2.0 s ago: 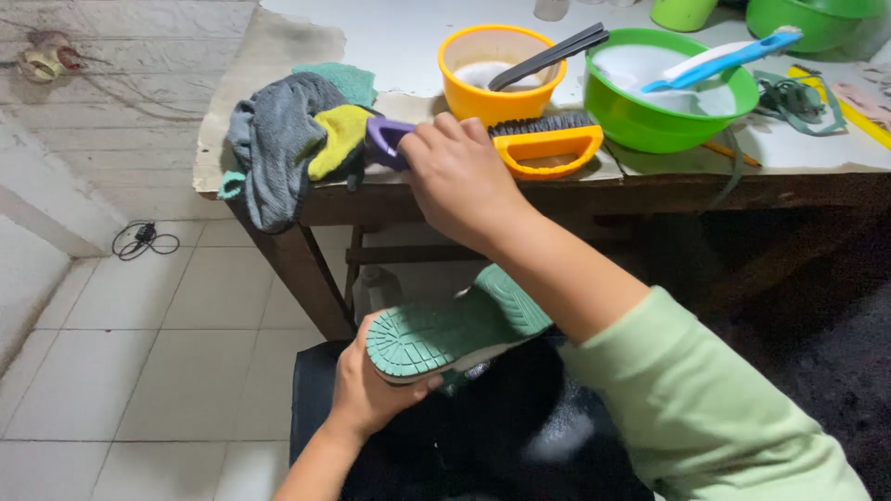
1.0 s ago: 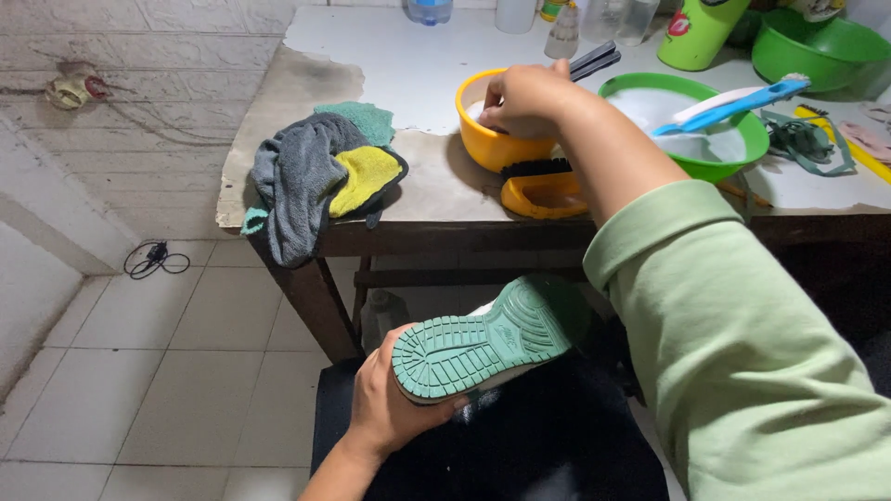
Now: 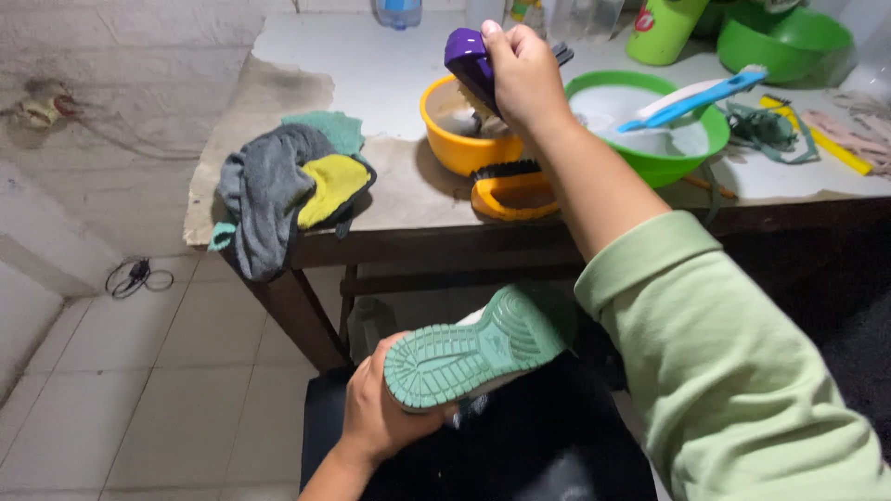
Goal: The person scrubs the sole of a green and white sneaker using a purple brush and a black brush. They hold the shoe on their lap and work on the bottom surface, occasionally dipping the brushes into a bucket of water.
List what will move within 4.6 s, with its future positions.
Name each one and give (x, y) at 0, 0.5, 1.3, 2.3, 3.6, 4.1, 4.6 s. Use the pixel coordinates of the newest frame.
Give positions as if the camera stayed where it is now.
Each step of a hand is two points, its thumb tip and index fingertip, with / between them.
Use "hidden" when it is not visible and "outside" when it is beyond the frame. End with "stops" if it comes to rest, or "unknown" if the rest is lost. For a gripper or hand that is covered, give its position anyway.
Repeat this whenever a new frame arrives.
green and white sneaker: (476, 348) (476, 347) (474, 347) (491, 393) (565, 434) (558, 438) (558, 425)
purple scrub brush: (476, 70) (472, 64) (474, 48) (495, 324) (536, 468) (563, 437) (565, 417)
left hand: (451, 409)/(412, 339) (450, 406)/(411, 338) (453, 400)/(409, 336) (447, 385)/(445, 366) outside/(521, 431) (517, 500)/(523, 429) (508, 473)/(525, 411)
right hand: (488, 21)/(497, 58) (489, 10)/(494, 51) (494, 3)/(502, 45) (504, 307)/(524, 322) (513, 472)/(542, 483) (531, 438)/(557, 447) (535, 417)/(554, 417)

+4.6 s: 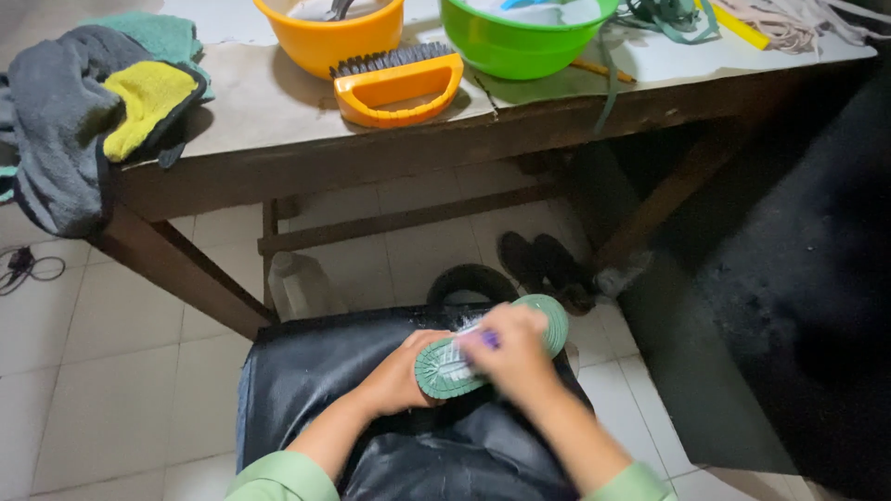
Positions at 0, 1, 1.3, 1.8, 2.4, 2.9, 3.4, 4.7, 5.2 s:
purple scrub brush: (490, 338) (501, 324) (462, 355) (532, 320) (443, 374) (511, 331) (541, 319) (558, 338) (523, 367)
left hand: (441, 401)/(453, 340) (427, 407)/(445, 339) (431, 410)/(449, 341) (434, 406)/(452, 339) (443, 410)/(458, 342) (439, 402)/(459, 334) (436, 393)/(454, 322) (430, 395)/(450, 326) (430, 399)/(451, 330)
right hand: (460, 343)/(480, 340) (476, 323)/(488, 326) (434, 360)/(449, 368) (510, 318)/(522, 319) (417, 386)/(423, 377) (490, 330)/(489, 329) (524, 318)/(535, 315) (542, 336)/(554, 332) (487, 374)/(507, 371)

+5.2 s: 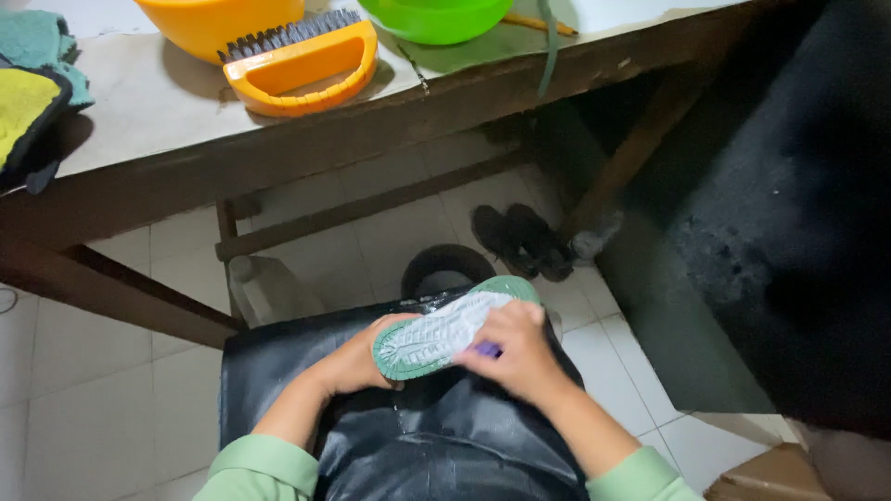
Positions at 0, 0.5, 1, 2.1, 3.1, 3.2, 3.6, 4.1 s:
green and white sneaker: (451, 330) (454, 330) (453, 331) (455, 329) (467, 324) (470, 321) (473, 320) (457, 338)
purple scrub brush: (491, 347) (543, 307) (513, 296) (501, 286) (440, 322) (395, 368) (409, 348) (467, 311)
left hand: (401, 391)/(417, 317) (404, 393)/(417, 319) (410, 392)/(422, 318) (409, 392)/(422, 315) (428, 392)/(428, 314) (428, 390)/(428, 316) (425, 391)/(430, 319) (421, 398)/(428, 321)
right hand: (455, 359)/(475, 353) (526, 294)/(541, 307) (496, 284)/(508, 296) (486, 279)/(495, 287) (419, 302)/(436, 320) (364, 359)/(391, 366) (381, 330)/(404, 340) (447, 297)/(465, 307)

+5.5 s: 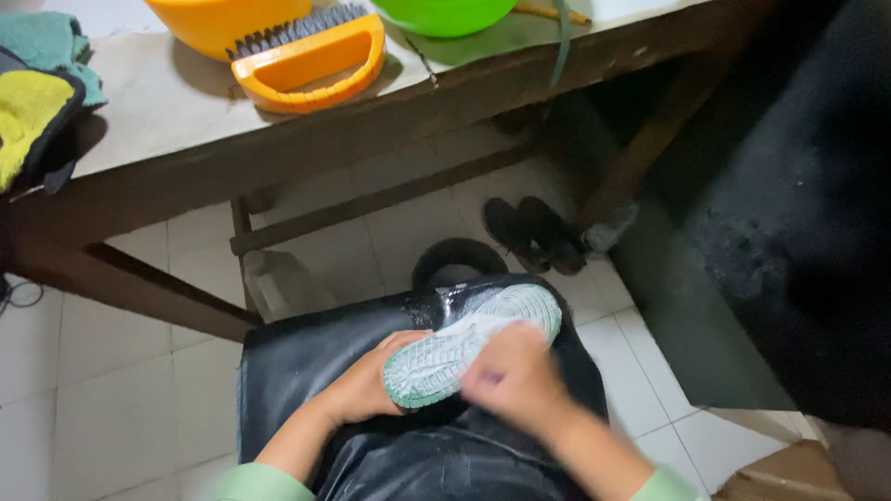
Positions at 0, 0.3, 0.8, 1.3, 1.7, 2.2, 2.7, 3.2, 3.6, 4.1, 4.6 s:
green and white sneaker: (471, 347) (475, 347) (472, 354) (470, 354) (474, 355) (486, 346) (480, 352) (488, 340) (482, 341) (440, 329) (262, 299)
purple scrub brush: (493, 372) (481, 377) (567, 321) (504, 362) (527, 313) (464, 358) (478, 332) (461, 396) (479, 374) (441, 334) (136, 141)
left hand: (422, 405)/(433, 334) (428, 409)/(436, 344) (424, 416)/(430, 349) (428, 419)/(435, 347) (431, 419)/(439, 348) (438, 415)/(447, 342) (439, 418)/(449, 341) (452, 416)/(449, 340) (446, 419)/(450, 339) (421, 401)/(399, 321) (258, 386)/(197, 310)
right hand: (471, 372)/(487, 392) (436, 399)/(469, 408) (556, 301)/(570, 321) (488, 351)/(504, 379) (519, 301)/(523, 311) (453, 344)/(474, 361) (459, 313)/(480, 330) (424, 426)/(455, 432) (463, 370)/(481, 379) (403, 358)/(437, 344) (101, 227)/(130, 185)

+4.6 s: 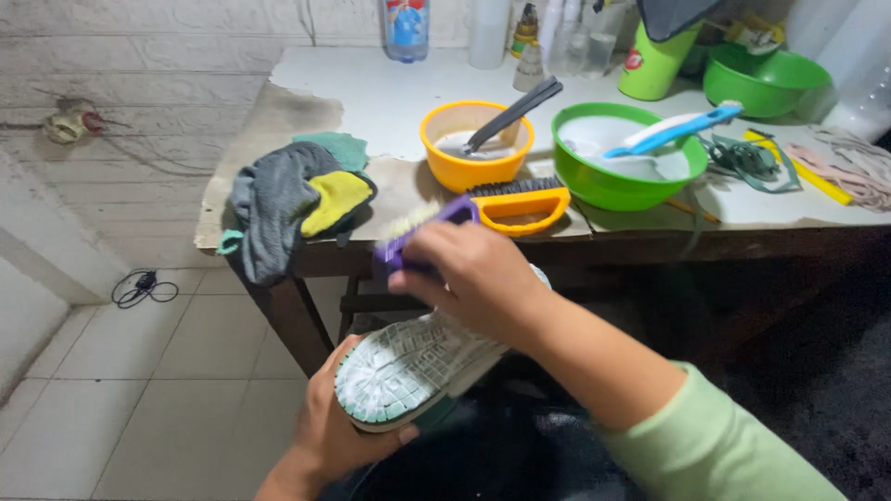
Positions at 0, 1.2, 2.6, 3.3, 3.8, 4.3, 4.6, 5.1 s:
green and white sneaker: (434, 355) (443, 321) (528, 418) (559, 464) stops
purple scrub brush: (425, 237) (391, 201) stops
thin black brush: (512, 114) (486, 122) (558, 388) (599, 454) (590, 448) (590, 443) (586, 446) (595, 443)
left hand: (417, 423)/(386, 349) (416, 383)/(400, 307) outside/(497, 406) outside/(530, 456) outside/(528, 458) outside/(527, 453) stops
right hand: (391, 282)/(414, 261) (484, 138)/(472, 130) (567, 391)/(551, 368) (567, 448)/(580, 452) (562, 445)/(573, 450) (560, 440)/(568, 448) (554, 440)/(560, 452) (565, 439)/(573, 446)

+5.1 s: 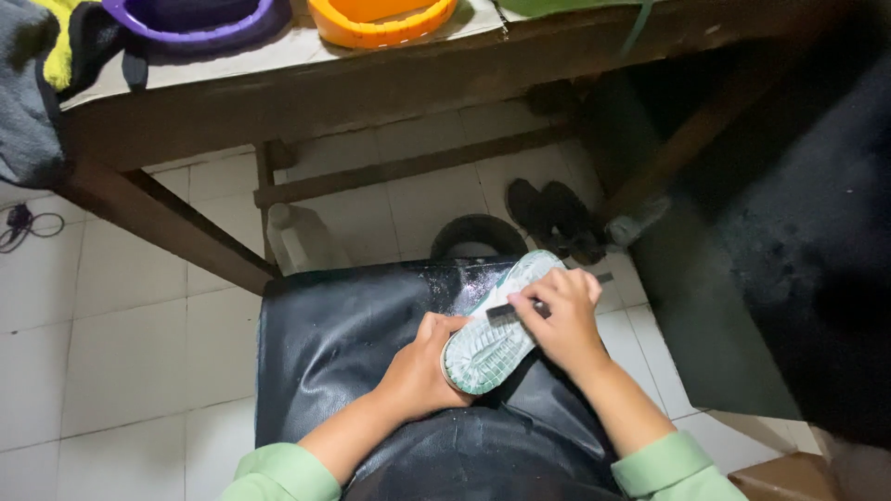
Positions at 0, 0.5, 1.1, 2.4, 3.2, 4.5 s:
green and white sneaker: (503, 326) (500, 323) (498, 325) (503, 310) (500, 315) (499, 306)
thin black brush: (540, 301) (533, 303) (518, 307) (508, 356) (553, 314) (542, 337)
left hand: (478, 397)/(470, 322) (475, 394)/(470, 322) (473, 397)/(467, 323) (476, 390)/(465, 322) (467, 387)/(463, 318) (457, 391)/(454, 303)
right hand: (510, 301)/(520, 305) (504, 301)/(513, 310) (494, 303)/(507, 313) (476, 357)/(490, 357) (518, 323)/(533, 333) (514, 323)/(525, 344)

